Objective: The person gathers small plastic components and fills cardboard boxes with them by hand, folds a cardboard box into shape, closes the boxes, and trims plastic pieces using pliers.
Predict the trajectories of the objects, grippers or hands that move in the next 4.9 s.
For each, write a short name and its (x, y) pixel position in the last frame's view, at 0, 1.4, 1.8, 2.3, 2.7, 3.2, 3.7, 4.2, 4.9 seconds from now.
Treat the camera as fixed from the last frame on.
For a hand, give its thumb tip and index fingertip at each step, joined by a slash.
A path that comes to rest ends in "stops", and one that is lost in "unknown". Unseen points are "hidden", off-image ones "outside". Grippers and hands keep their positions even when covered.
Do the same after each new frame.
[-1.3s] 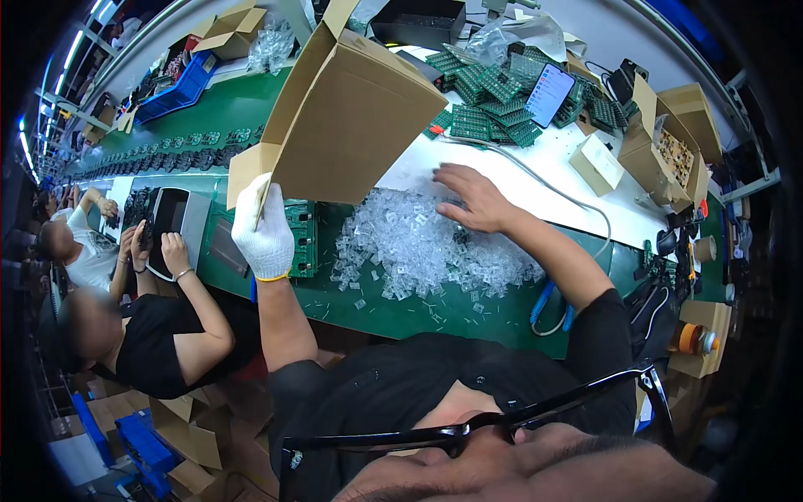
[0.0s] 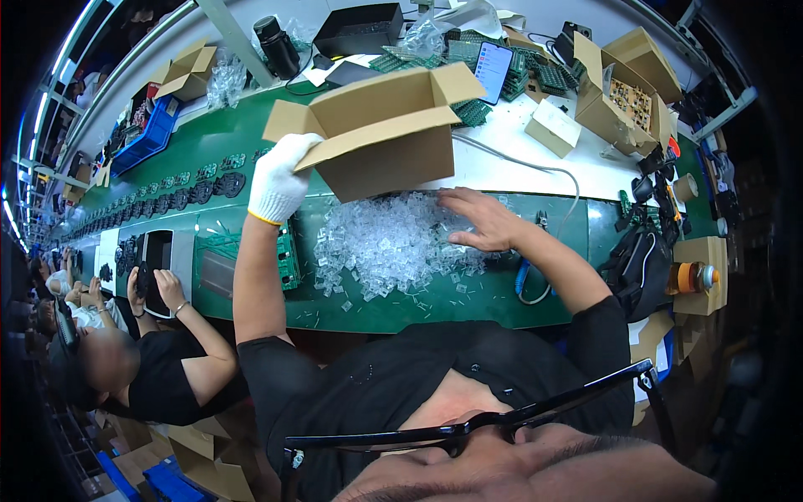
long open cardboard box: (380, 132) (405, 133) stops
pile of clear plastic pieces: (391, 242) (417, 246) (418, 245) (428, 246) (439, 257) (446, 245) stops
handful of clear plastic pieces: hidden hidden hidden hidden (436, 221) (463, 217) (473, 218) (467, 76) (433, 121)
left hand: (312, 161)/(321, 140) (391, 234)/(367, 205) (371, 265)/(338, 233) (419, 238)/(385, 211) (439, 227)/(421, 203) (458, 217)/(449, 200) (466, 229)/(455, 200) (455, 79)/(433, 45) (425, 92)/(419, 93)
right hand: (451, 239)/(443, 202) (464, 254)/(468, 215) (474, 259)/(494, 220) (436, 242)/(453, 211) (449, 235)/(455, 209) (468, 218)/(466, 196) (469, 234)/(472, 203) (475, 81)/(467, 42) (423, 88)/(412, 92)

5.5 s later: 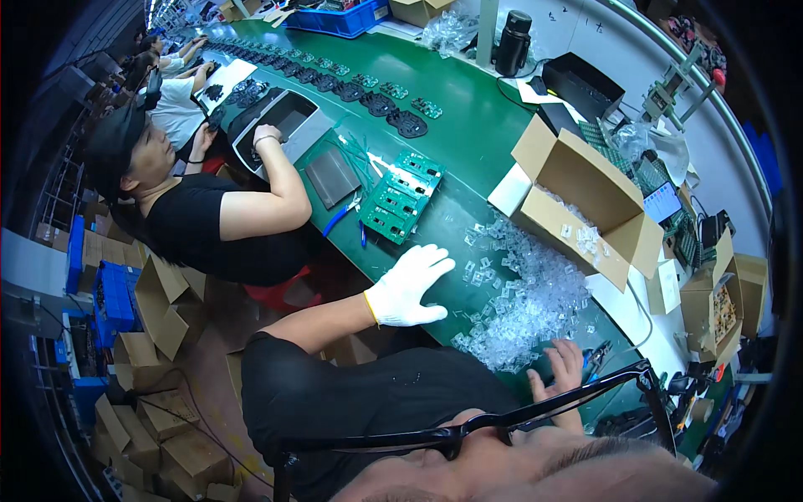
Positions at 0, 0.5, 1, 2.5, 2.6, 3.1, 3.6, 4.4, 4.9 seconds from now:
left hand: (442, 314)/(452, 268) (524, 318)/(532, 274) (512, 270)/(508, 233) (494, 282)/(512, 263) (505, 301)/(524, 271) (438, 246)/(431, 213) (430, 239)/(420, 204) (474, 229)/(462, 194) (496, 254)/(495, 216)
right hand: (529, 374)/(548, 348) (506, 335)/(542, 306) (558, 342)/(587, 327) (571, 322)/(577, 311) (569, 319)/(574, 310) (580, 316)/(579, 308) (581, 322)/(579, 316) (570, 333)/(571, 327) (562, 328)/(568, 323)

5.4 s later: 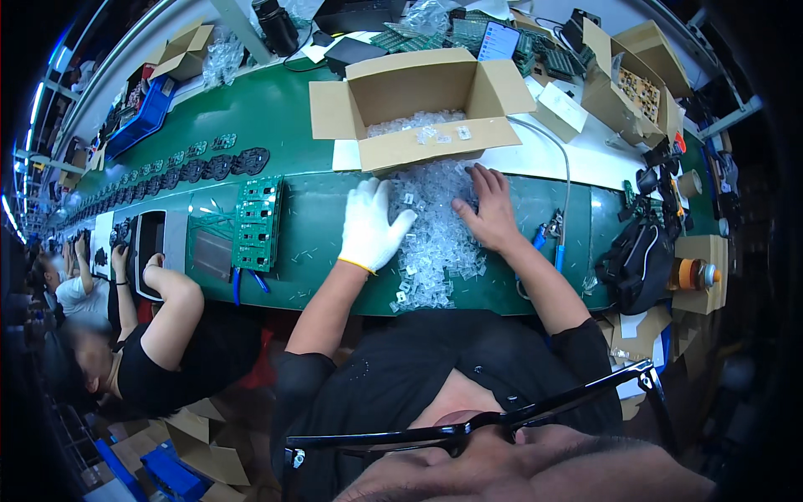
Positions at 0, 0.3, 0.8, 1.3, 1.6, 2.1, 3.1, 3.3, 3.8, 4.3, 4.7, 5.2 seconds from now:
pile of clear plastic pieces: (435, 232) (445, 236) (438, 245) (438, 252) (435, 251) (447, 258) stops
handful of clear plastic pieces: hidden hidden hidden hidden hidden (452, 186) (473, 182) (481, 190) (486, 209) (453, 44) (440, 92) hidden
left hand: (408, 216)/(382, 183) (428, 205)/(407, 179) (431, 190)/(414, 170) (434, 192)/(422, 171) (432, 188)/(423, 172) (446, 184)/(436, 165) (475, 189)/(469, 167) (481, 194)/(475, 171) (485, 221)/(477, 181) (453, 51)/(431, 19) (421, 53)/(421, 55) (390, 68)/(387, 58)
right hand: (457, 203)/(474, 169) (470, 196)/(485, 167) (453, 183)/(464, 157) (454, 187)/(458, 162) (461, 184)/(463, 161) (457, 177)/(456, 163) (477, 171)/(466, 158) (486, 180)/(475, 165) (493, 212)/(494, 183) (466, 45)/(452, 24) (435, 55)/(427, 53) (421, 75)/(429, 90)

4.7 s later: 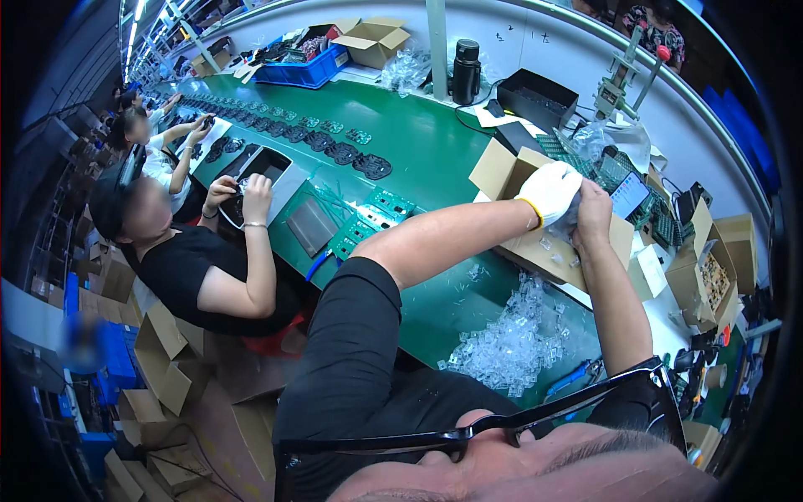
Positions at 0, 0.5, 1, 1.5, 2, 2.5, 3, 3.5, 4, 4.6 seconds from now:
pile of clear plastic pieces: (512, 341) (512, 341) (512, 341) (506, 348) (520, 320) (522, 316) (523, 318) (515, 336) (512, 354) (512, 354)
left hand: (576, 174)/(573, 173) (553, 176)/(555, 166) (528, 314)/(548, 300) (471, 375)/(503, 348) (452, 357)/(483, 321) (502, 351)/(528, 317) (498, 328)/(511, 287) (528, 314)/(531, 278) (533, 305)/(539, 284) (539, 296)/(546, 281)
right hand: (581, 178)/(575, 172) (565, 190)/(564, 206) (629, 226)/(617, 237) (495, 395)/(512, 348) (518, 379)/(545, 332) (508, 361)/(534, 317) (523, 342)/(562, 309) (533, 311)/(553, 293) (540, 308)/(548, 293) (547, 296)/(550, 281)

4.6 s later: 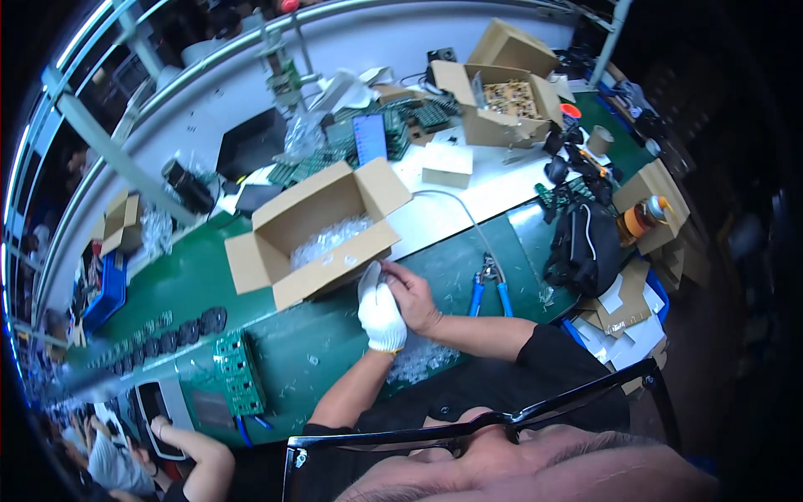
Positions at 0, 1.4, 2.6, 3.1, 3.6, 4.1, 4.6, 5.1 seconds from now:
pile of clear plastic pieces: (420, 358) (420, 358) (420, 358) (420, 358) (420, 358) (420, 358) (411, 329) (402, 321)
handful of clear plastic pieces: (384, 281) (320, 206) hidden hidden hidden hidden hidden hidden
left hand: (383, 284)/(377, 268) (312, 173)/(328, 177) (310, 211)/(302, 193) (284, 200)/(283, 190) (263, 300)/(270, 281) (396, 398)/(376, 349) (421, 384)/(420, 337) (407, 377)/(390, 328)
right hand: (388, 278)/(380, 264) (317, 198)/(320, 197) (318, 237)/(330, 226) (322, 205)/(327, 205) (364, 256)/(356, 239) (465, 364)/(427, 330) (436, 369)/(417, 320) (460, 355)/(426, 320)

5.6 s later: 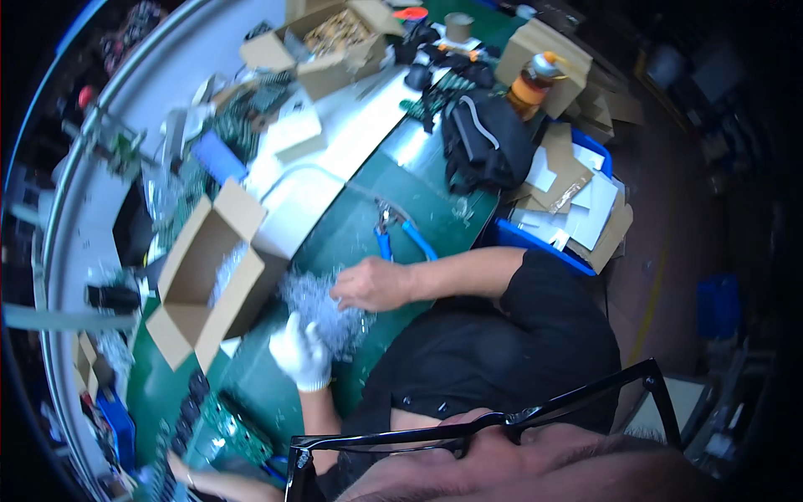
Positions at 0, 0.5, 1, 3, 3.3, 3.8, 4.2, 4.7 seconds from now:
small taped cardboard box: outside outside outside (309, 1) outside (294, 52) (370, 288) (476, 349)
left hand: (313, 323)/(295, 314) (299, 308)/(277, 295) (335, 305)/(317, 286) (354, 339)/(318, 329) (360, 337)/(324, 327) (365, 344)/(325, 335) (312, 373)/(227, 347) (408, 317)/(391, 283)
right hand: (344, 312)/(341, 300) (518, 126)/(515, 123) (455, 232)/(448, 218) outside outside outside (474, 232)/(449, 253) (507, 409)/(494, 418)

